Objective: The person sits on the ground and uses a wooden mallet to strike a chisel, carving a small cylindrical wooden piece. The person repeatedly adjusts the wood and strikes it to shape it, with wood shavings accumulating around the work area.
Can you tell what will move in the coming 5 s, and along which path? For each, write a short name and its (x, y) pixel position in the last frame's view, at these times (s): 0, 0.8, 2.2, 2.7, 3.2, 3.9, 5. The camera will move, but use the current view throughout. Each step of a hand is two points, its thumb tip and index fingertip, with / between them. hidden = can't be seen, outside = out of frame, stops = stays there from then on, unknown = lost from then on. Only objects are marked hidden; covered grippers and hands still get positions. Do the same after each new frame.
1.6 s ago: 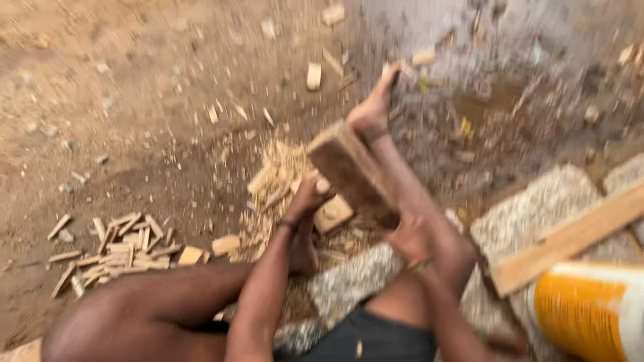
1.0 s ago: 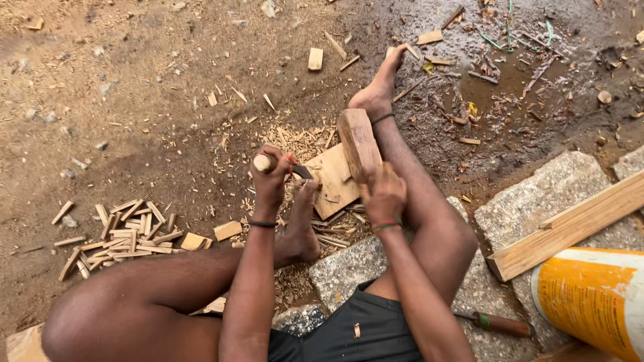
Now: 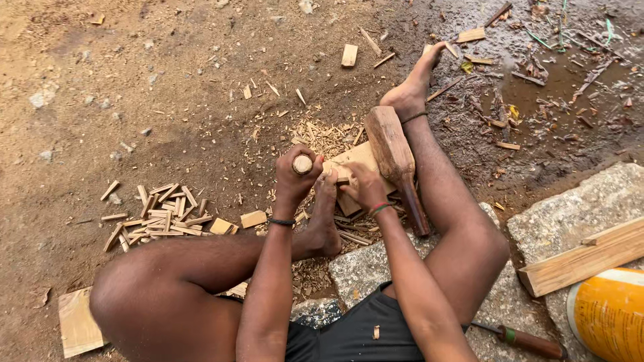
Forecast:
wooden mallet: (392, 151) (392, 142) (375, 159) (369, 182) (419, 159) (601, 184) (374, 167)
wide chisel with wooden handle: (304, 166) (345, 160) hidden hidden (348, 162) (364, 165) hidden
small wooden peg: (342, 181) hidden hidden hidden (362, 194) stops
left hand: (322, 156)/(313, 160) (364, 161)/(356, 158) (369, 175)/(363, 164) (364, 176)/(362, 165) (369, 166)/(362, 157) (380, 171)/(372, 165) (371, 174)/(365, 169)
right hand: (346, 183)/(347, 166) (389, 185)/(420, 163) (404, 205)/(430, 165) (410, 210)/(425, 175) (424, 203)/(472, 164) (479, 192)/(532, 178) (410, 205)/(425, 165)

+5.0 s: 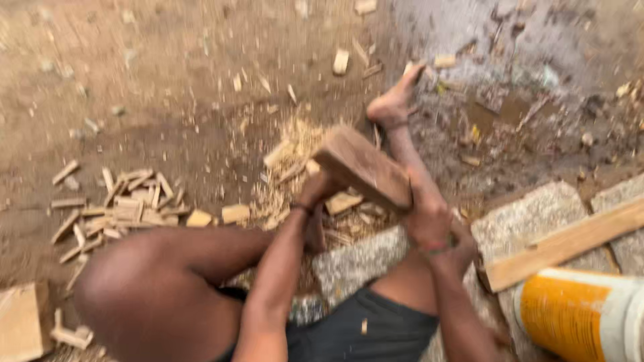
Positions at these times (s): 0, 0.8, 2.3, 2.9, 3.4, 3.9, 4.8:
wooden mallet: (366, 171) (358, 186) (462, 190) (445, 149) (401, 159) (482, 149) (407, 159)
wide chisel with wooden handle: hidden hidden (365, 179) (348, 166) (348, 171) (340, 168) (338, 174)
left hand: (358, 179)/(352, 174) (357, 186)/(352, 178) (378, 183)/(372, 178) (364, 175)/(356, 164) (361, 181)/(354, 174) (357, 178)/(348, 174) (355, 186)/(350, 180)
right hand: (396, 207)/(414, 172) (403, 207)/(406, 178) (422, 235)/(482, 212) (428, 209)/(467, 187) (410, 214)/(457, 176) (448, 210)/(527, 190) (402, 217)/(448, 189)

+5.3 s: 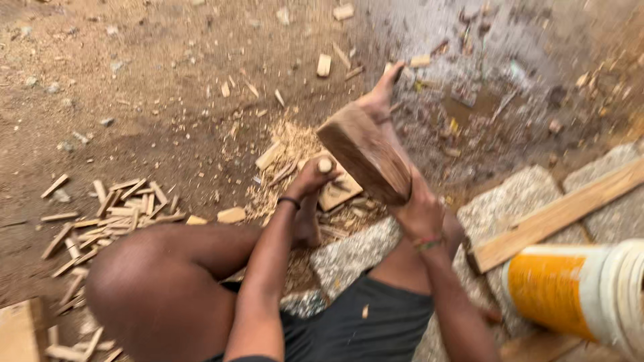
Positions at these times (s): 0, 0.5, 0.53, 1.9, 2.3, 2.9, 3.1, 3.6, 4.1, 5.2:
wooden mallet: (367, 156) (351, 164) (352, 160) (359, 140) (359, 140) (359, 140) (359, 140) (359, 140) (359, 140) (354, 136)
wide chisel with wooden handle: (325, 167) hidden hidden (265, 133) (263, 133) (274, 140) (278, 141) (279, 145) (277, 145) (349, 154)
small wooden peg: (342, 187) hidden hidden (317, 176) (316, 176) (320, 172) (320, 172) (319, 170) (322, 169) hidden
left hand: (343, 171)/(338, 162) (331, 164)/(328, 152) (330, 161)/(326, 148) (282, 124)/(274, 128) (282, 125)/(274, 129) (288, 132)/(280, 135) (293, 134)/(283, 137) (292, 139)/(283, 140) (289, 137)/(280, 139) (363, 151)/(354, 146)
right hand: (386, 192)/(414, 157) (382, 201)/(394, 165) (380, 202)/(394, 166) (315, 178)/(315, 172) (317, 178)/(316, 172) (320, 174)/(317, 167) (320, 174)/(316, 166) (319, 175)/(316, 166) (322, 172)/(318, 163) (352, 181)/(367, 174)

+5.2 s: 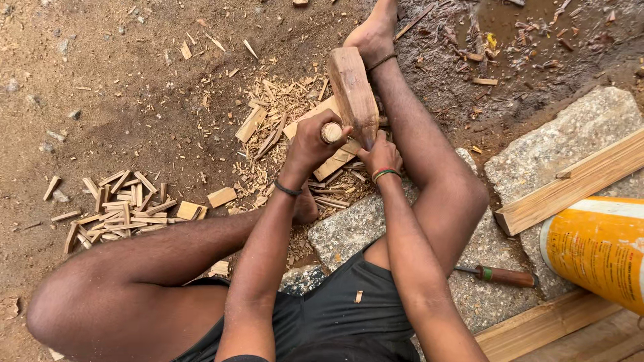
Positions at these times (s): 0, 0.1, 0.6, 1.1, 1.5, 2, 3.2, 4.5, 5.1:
wooden mallet: (354, 96) (354, 97) (397, 62) (561, 95) (370, 111) (397, 121) (499, 159) (317, 207) (317, 207)
wide chisel with wooden handle: (331, 134) (330, 130) (325, 108) (323, 111) (318, 120) (312, 130) (307, 114) (219, 133) (242, 143)
small wooden peg: hidden hidden (345, 157) (345, 157) (345, 157) (345, 157) (345, 157) (316, 142) (296, 148)
left hand: (349, 127)/(336, 123) (349, 123)/(337, 121) (344, 113)/(335, 101) (341, 111)/(330, 110) (337, 115)/(327, 106) (332, 137)/(323, 134) (335, 113)/(319, 116) (239, 114)/(228, 119) (262, 130)/(249, 133)
right hand: (358, 151)/(376, 140) (359, 151)/(377, 140) (377, 138)/(389, 123) (444, 149)/(456, 147) (413, 160)/(441, 123) (412, 182)/(450, 147) (431, 211)/(454, 208) (320, 147)/(342, 156) (310, 150)/(312, 143)

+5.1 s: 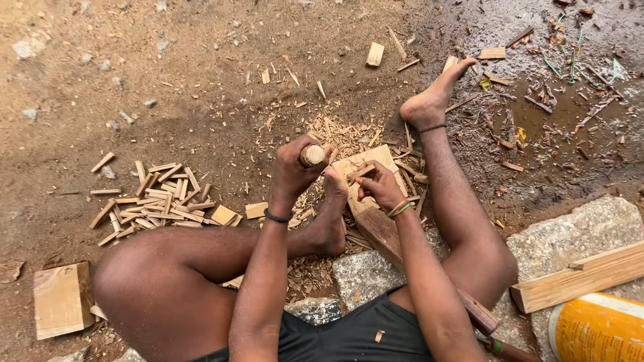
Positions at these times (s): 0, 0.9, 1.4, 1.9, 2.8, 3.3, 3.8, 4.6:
wooden mallet: (382, 235) (382, 235) (382, 235) (382, 235) (402, 237) (563, 258) (600, 275) outside
wide chisel with wooden handle: (312, 157) (322, 169) (319, 166) (349, 159) (374, 162) (386, 165) (389, 157) (377, 169)
small wooden peg: (360, 172) (348, 172) (348, 168) (420, 172) hidden hidden hidden hidden
left hand: (333, 150)/(320, 149) (341, 165)/(328, 162) (337, 162)/(325, 161) (380, 163)/(367, 161) (387, 179)/(378, 170) (391, 181)/(387, 173) (394, 173)/(391, 163) (383, 181)/(380, 173)
right hand: (357, 177)/(358, 171) (350, 176)/(342, 171) (349, 172)/(342, 171) (414, 171)/(412, 168) (430, 277)/(440, 240) (507, 326)/(516, 291) unknown

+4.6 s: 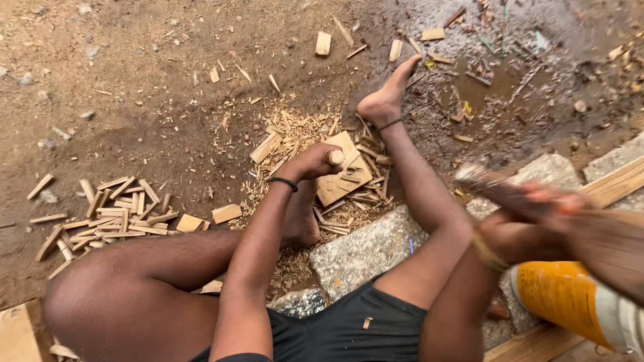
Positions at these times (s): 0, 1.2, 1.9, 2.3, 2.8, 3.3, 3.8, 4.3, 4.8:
wooden mallet: (594, 241) (377, 144) (372, 156) stops
wide chisel with wooden handle: (333, 159) (260, 131) (253, 138) (266, 145) (251, 105) (153, 110) (180, 129) (303, 201) (324, 209)
small wooden peg: hidden hidden (331, 172) (351, 200) (328, 209) (316, 187) (304, 167) (357, 192) hidden
left hand: (340, 170)/(337, 163) (278, 127)/(268, 127) (278, 130)/(269, 133) (296, 136)/(287, 138) (282, 111)/(269, 104) (193, 119)/(189, 104) (218, 137)/(215, 130) (336, 220)/(355, 213) (338, 223)/(341, 203)
right hand: (570, 204)/(571, 199) (373, 175)/(376, 172) (328, 171)/(326, 166) (352, 205)/(351, 190) (325, 214)/(327, 209) (263, 196)/(266, 186) (304, 168)/(307, 160) (351, 208)/(357, 183) (312, 225)/(308, 215)

